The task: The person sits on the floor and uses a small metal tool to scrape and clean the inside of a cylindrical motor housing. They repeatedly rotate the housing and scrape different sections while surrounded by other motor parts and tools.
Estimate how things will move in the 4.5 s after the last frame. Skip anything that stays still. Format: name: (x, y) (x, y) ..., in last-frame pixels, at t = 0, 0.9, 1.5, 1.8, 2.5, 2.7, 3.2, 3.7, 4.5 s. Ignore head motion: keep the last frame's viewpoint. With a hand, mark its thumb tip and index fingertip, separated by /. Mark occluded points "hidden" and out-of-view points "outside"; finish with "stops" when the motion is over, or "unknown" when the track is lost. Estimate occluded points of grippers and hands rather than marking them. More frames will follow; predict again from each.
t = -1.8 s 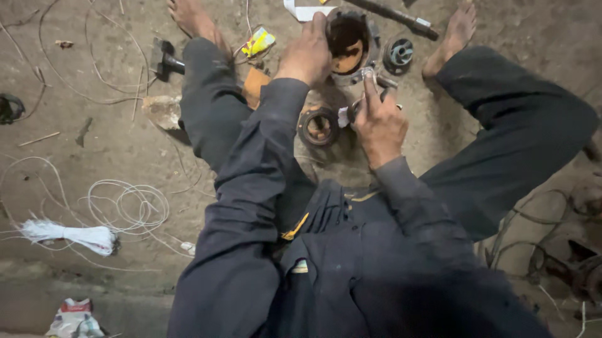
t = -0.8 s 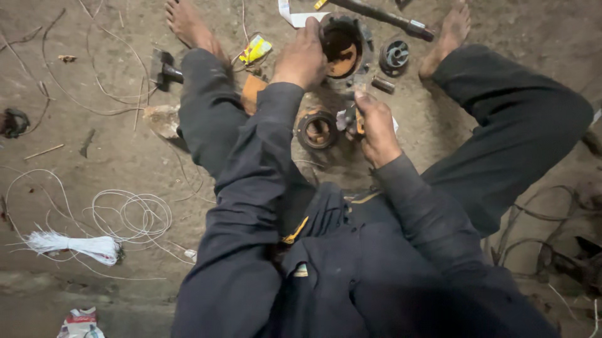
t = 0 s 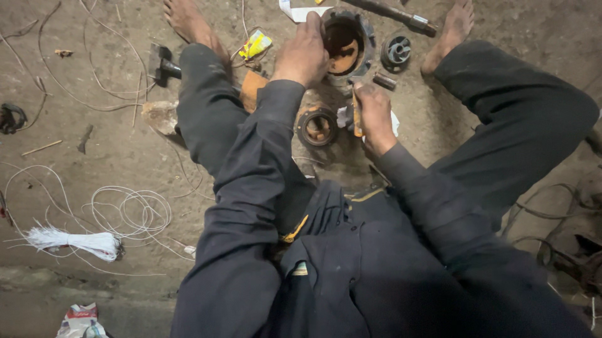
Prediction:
left hand: (321, 47)/(316, 26) (320, 51)/(314, 24) (338, 76)/(316, 14) (335, 73)/(315, 22) (330, 75)/(311, 18) (332, 76)/(312, 20) (334, 87)/(316, 27) (335, 83)/(312, 19) (333, 80)/(312, 16)
right hand: (358, 85)/(353, 98) (359, 85)/(351, 93) (369, 75)/(360, 83) (357, 71)/(347, 87) (355, 74)/(349, 89) (360, 84)/(352, 97) (356, 90)/(350, 97) (356, 88)/(350, 97) (360, 83)/(353, 94)

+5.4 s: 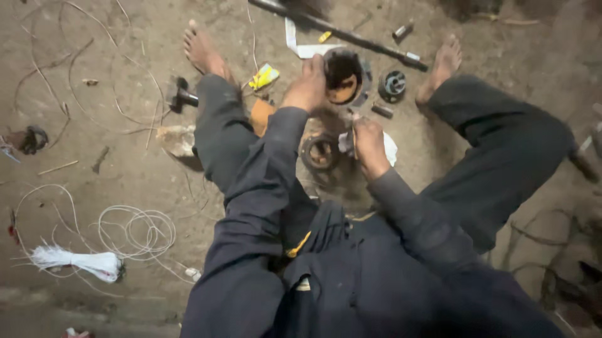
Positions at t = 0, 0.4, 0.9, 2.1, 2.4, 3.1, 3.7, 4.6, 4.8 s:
round metal motor housing with rusty interior: (344, 79) (346, 78) (344, 78) (326, 76) (327, 74) (324, 76) (327, 67) stops
small scraping knife with orange handle: (354, 135) (362, 124) (363, 124) (361, 93) (351, 100) hidden hidden (381, 102) (366, 113)
left hand: (323, 88)/(318, 56) (334, 106)/(317, 55) (335, 110)/(318, 58) (321, 95)/(284, 71) (321, 98)/(286, 74) (326, 90)/(315, 90) (330, 81)/(338, 76) (320, 85)/(294, 52) (322, 83)/(295, 48)
right hand: (360, 111)/(356, 125) (367, 108)/(356, 118) (363, 113)/(356, 127) (354, 99)/(376, 93) (350, 98)/(367, 97) (353, 100)/(363, 100) (349, 92)/(357, 96) (375, 115)/(381, 96) (363, 124)/(365, 106)

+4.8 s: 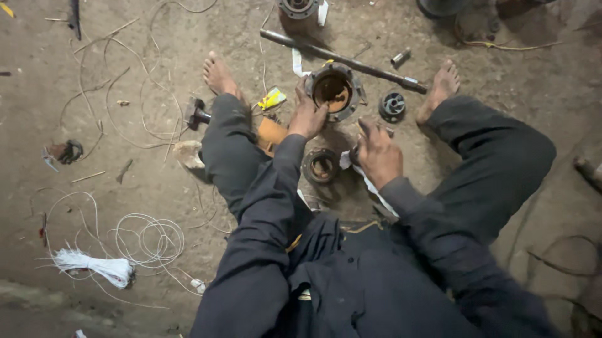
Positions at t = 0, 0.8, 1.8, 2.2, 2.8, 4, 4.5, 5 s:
small scraping knife with orange handle: (364, 130) (350, 129) (347, 125) (346, 127) (348, 125) (348, 120) (348, 120) (348, 126)
left hand: (326, 104)/(302, 74) (330, 106)/(305, 77) (330, 106)/(305, 78) (329, 104)/(304, 78) (328, 105)/(303, 78) (331, 99)/(315, 90) (331, 100)/(304, 75) (331, 102)/(311, 74)
right hand: (361, 139)/(363, 122) (348, 139)/(350, 119) (346, 138)/(346, 120) (344, 138)/(345, 120) (347, 137)/(347, 117) (348, 130)/(347, 114) (347, 125)/(347, 114) (349, 134)/(347, 112)

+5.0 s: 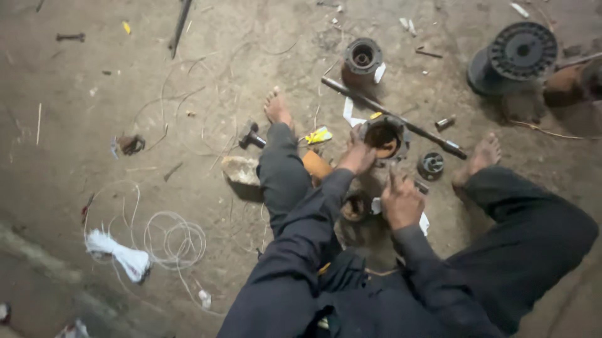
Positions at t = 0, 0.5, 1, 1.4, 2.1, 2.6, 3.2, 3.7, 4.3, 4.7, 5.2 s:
small scraping knife with orange handle: (390, 176) (418, 181) (412, 168) (400, 178) (391, 172) (398, 185) (403, 183) (398, 185) (399, 179) (407, 177) (406, 172)
left hand: (376, 151)/(363, 123) (374, 149)/(358, 122) (374, 148)/(356, 122) (373, 150)/(357, 125) (373, 152)/(357, 126) (374, 150)/(350, 129) (367, 145)/(360, 124) stops
right hand: (391, 183)/(392, 163) (416, 187)/(416, 178) (407, 176)/(411, 162) (399, 187)/(400, 173) (390, 184)/(390, 166) (394, 189)/(400, 175) (399, 186)/(406, 171) (393, 188)/(400, 173) (394, 185)/(401, 169) (402, 185)/(412, 166) (402, 182)/(411, 163)

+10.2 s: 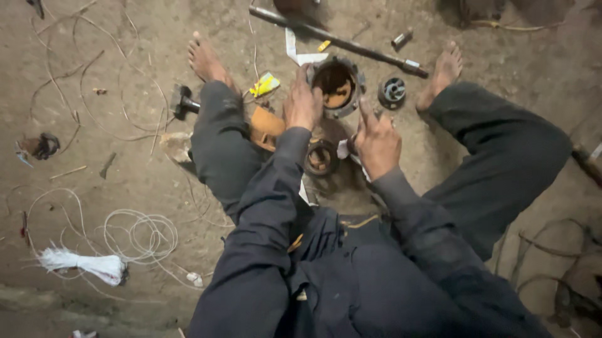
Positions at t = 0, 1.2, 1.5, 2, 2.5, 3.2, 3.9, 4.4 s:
round metal motor housing with rusty interior: (336, 86) (337, 86) (336, 87) (335, 85) (332, 86) (327, 85) (332, 78) (331, 70)
small scraping knife with orange handle: (361, 106) (364, 101) (365, 100) (364, 102) (363, 106) (365, 102) (367, 98) (365, 89)
left hand: (315, 88)/(305, 63) (316, 91)/(305, 65) (315, 88)/(308, 60) (313, 87)/(307, 57) (314, 86)/(293, 70) (324, 82)/(287, 66) (328, 85)/(296, 60) (323, 75)/(297, 44)
right hand: (362, 122)/(364, 99) (364, 119)/(367, 96) (366, 119)/(367, 93) (366, 120)/(367, 97) (362, 122)/(367, 98) (352, 114)/(363, 98) (360, 99)/(366, 80) (353, 83)/(360, 70)

